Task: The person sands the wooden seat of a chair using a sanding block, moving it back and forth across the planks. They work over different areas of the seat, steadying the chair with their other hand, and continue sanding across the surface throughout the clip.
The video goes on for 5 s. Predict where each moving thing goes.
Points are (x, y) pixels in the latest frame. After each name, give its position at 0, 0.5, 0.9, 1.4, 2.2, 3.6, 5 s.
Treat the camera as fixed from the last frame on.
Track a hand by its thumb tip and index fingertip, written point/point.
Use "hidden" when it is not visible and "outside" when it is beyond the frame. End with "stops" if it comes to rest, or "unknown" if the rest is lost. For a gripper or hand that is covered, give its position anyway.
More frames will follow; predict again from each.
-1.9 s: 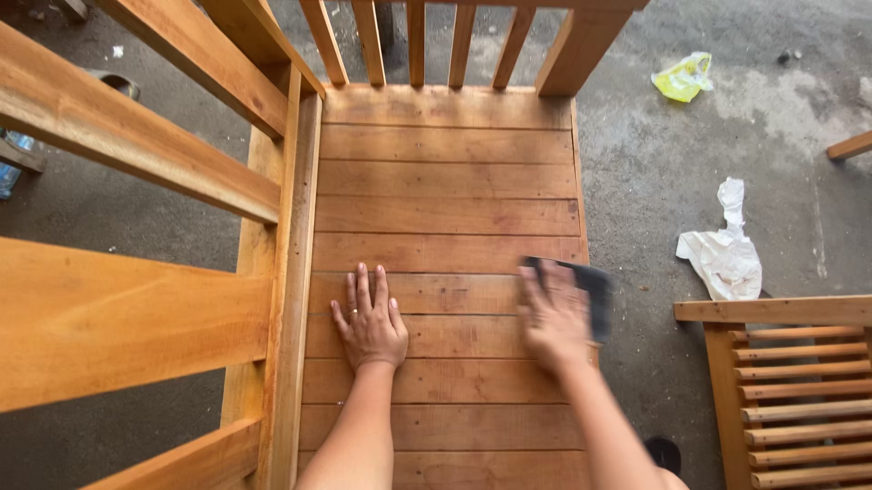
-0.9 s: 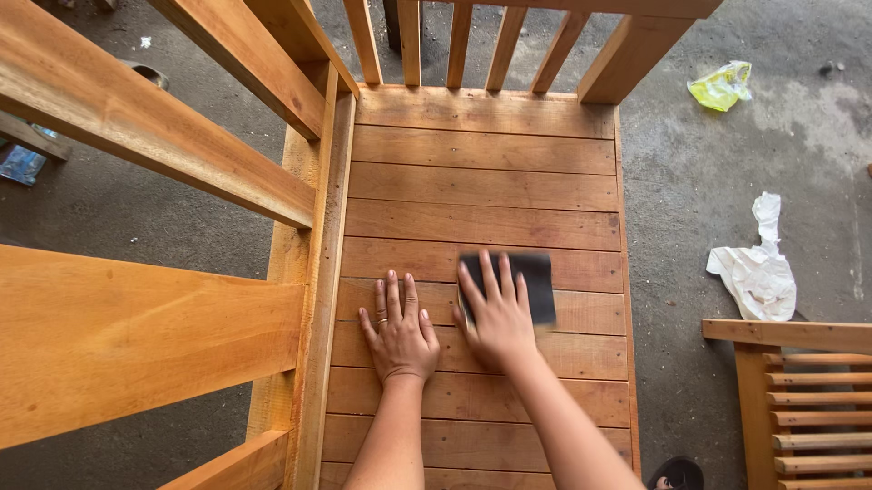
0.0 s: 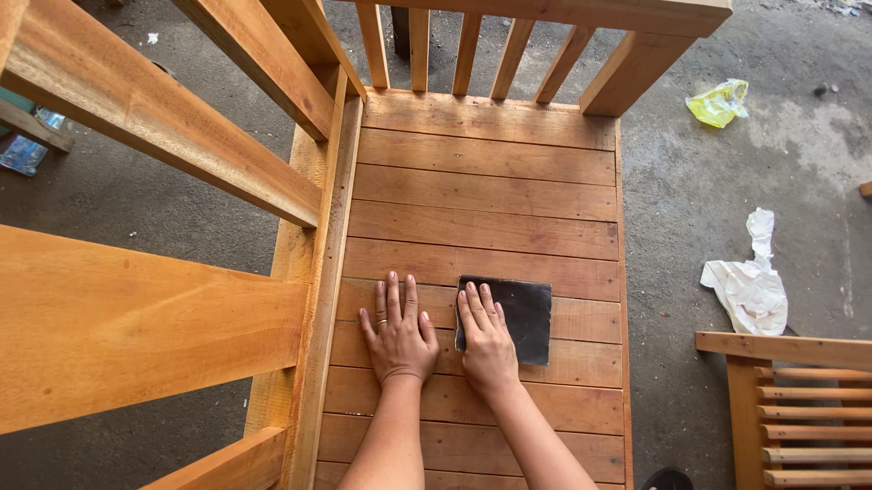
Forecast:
black sandpaper sanding block: (504, 320) (616, 309) (537, 279) (471, 253) (593, 287) (526, 385) (383, 314)
left hand: (421, 316)/(407, 275) (419, 316)/(404, 275) (417, 311)/(403, 271) (417, 312)/(405, 272) (416, 308)/(405, 272) (413, 295)/(401, 258) (375, 347)/(364, 296)
right hand: (472, 326)/(462, 286) (572, 305)/(578, 264) (507, 297)/(493, 252) (450, 275)/(431, 234) (556, 281)/(551, 250) (492, 403)/(483, 356) (444, 343)/(460, 298)

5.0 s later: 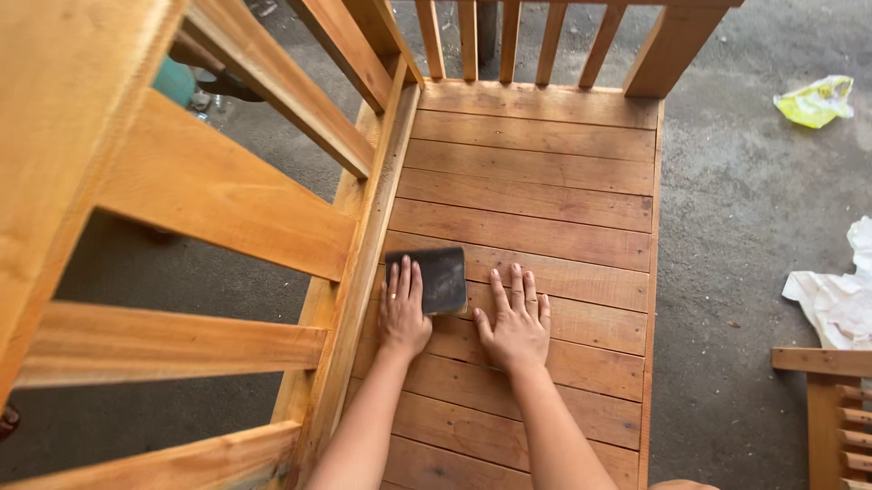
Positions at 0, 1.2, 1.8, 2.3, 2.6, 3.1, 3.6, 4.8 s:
black sandpaper sanding block: (426, 280) (425, 242) (420, 273) (414, 301) (416, 274) (424, 319) (455, 208) (452, 238)
left hand: (417, 310)/(411, 262) (419, 266)/(415, 218) (408, 302)/(405, 251) (400, 328)/(401, 276) (406, 304)/(402, 253) (408, 343)/(410, 290) (455, 236)/(441, 187) (461, 269)/(437, 221)
right hand: (479, 310)/(497, 270) (485, 311)/(500, 275) (485, 312)/(499, 275) (484, 307)/(499, 271) (485, 311)/(500, 276) (482, 306)/(497, 270) (500, 315)/(500, 279) (500, 317)/(502, 280)

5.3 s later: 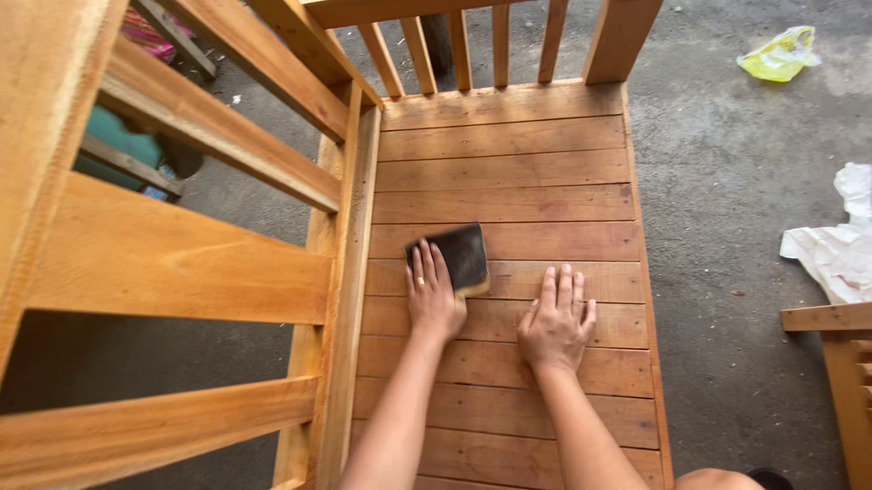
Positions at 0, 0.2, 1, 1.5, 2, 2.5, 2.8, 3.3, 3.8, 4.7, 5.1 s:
black sandpaper sanding block: (448, 261) (445, 204) (470, 222) (429, 370) (424, 258) (427, 268) (426, 276) (423, 294) (433, 228) (443, 261) (422, 341)
left hand: (460, 290)/(430, 243) (461, 228)/(430, 184) (470, 246)/(465, 199) (424, 405)/(421, 346) (450, 286)/(445, 248) (451, 291)/(412, 244) (453, 306)/(416, 258) (459, 304)/(434, 266) (470, 234)/(442, 203) (480, 275)/(456, 235) (458, 360)/(433, 315)

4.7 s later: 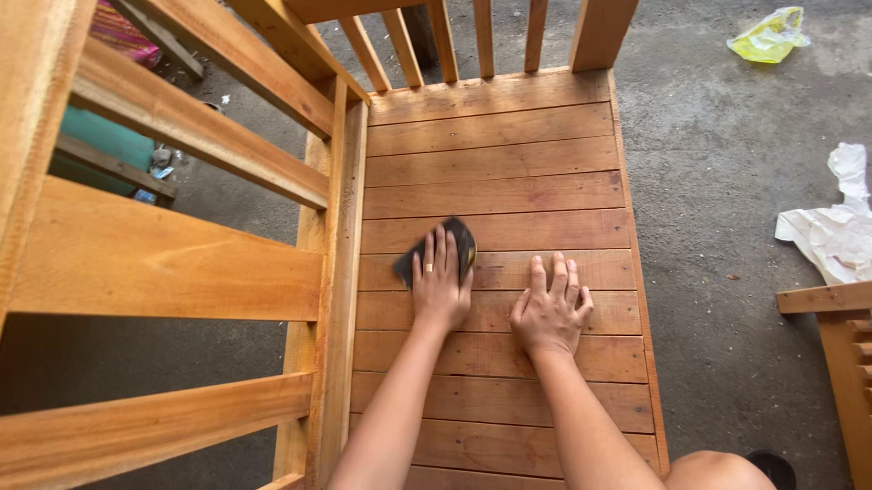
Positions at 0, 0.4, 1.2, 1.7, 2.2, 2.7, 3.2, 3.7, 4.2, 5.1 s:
black sandpaper sanding block: (436, 255) (418, 335) (397, 333) (396, 212) (430, 277) (419, 324) (394, 232) (427, 352) (403, 201) (410, 218)
left hand: (474, 268)/(448, 229) (455, 353)/(428, 309) (431, 341)/(402, 308) (426, 219)/(408, 186) (462, 295)/(453, 256) (454, 341)/(443, 302) (420, 239)/(401, 206) (460, 379)/(449, 333) (437, 206)/(424, 170) (444, 226)/(429, 191)
right hand: (526, 293)/(538, 259) (527, 293)/(540, 258) (527, 292)/(540, 258) (526, 296)/(539, 261) (527, 295)/(539, 262) (527, 291)/(542, 256) (523, 312)/(539, 273) stops

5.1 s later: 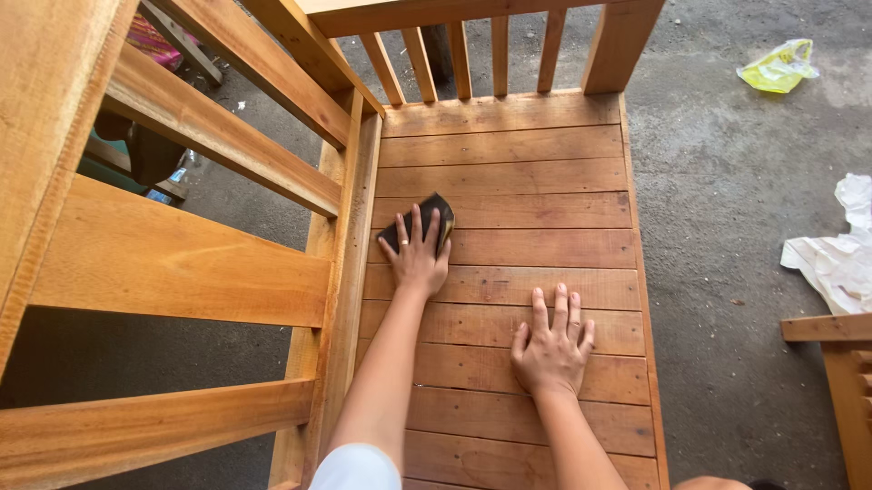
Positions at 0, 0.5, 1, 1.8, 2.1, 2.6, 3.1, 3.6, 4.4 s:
black sandpaper sanding block: (417, 229) (420, 317) (400, 257) (412, 291) (449, 316) (446, 289) (441, 247) (419, 375) (399, 320)
left hand: (450, 239)/(437, 203) (449, 342)/(445, 299) (433, 273)/(416, 237) (447, 304)/(428, 267) (483, 337)/(470, 294) (478, 311)/(468, 269) (476, 261)/(461, 222) (453, 398)/(444, 351) (430, 338)/(423, 300)

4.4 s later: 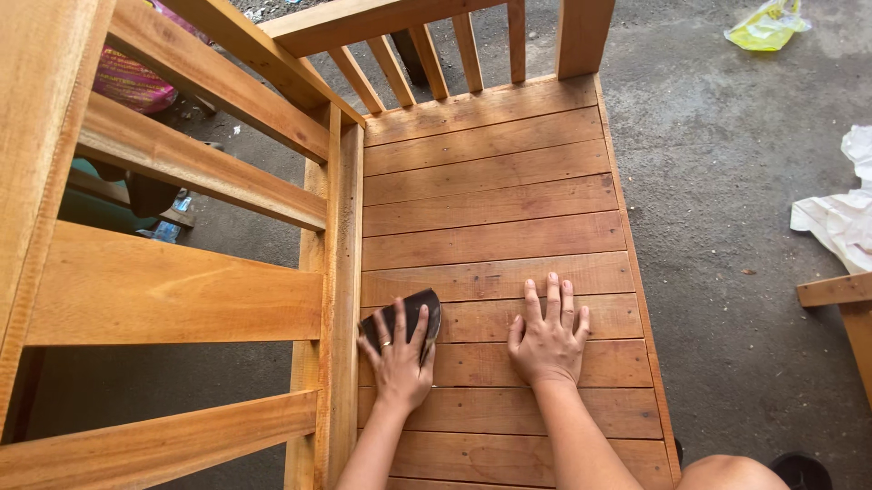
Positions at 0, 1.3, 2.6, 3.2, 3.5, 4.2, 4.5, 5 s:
black sandpaper sanding block: (402, 324) (403, 223) (410, 286) (584, 248) (678, 225) (543, 302) (528, 255) (508, 235)
left hand: (435, 339)/(423, 302) (434, 233)/(423, 199) (438, 301)/(421, 267) (617, 274)/(607, 233) (694, 253)/(679, 204) (431, 272)/(412, 239) (443, 276)/(424, 242) (445, 277)/(430, 246)
right hand: (519, 321)/(531, 282) (520, 322)/(531, 283) (524, 315)/(532, 279) (652, 275)/(666, 262) (663, 245)/(696, 208) (498, 320)/(495, 275) (482, 279)/(487, 236) (466, 253)/(471, 214)

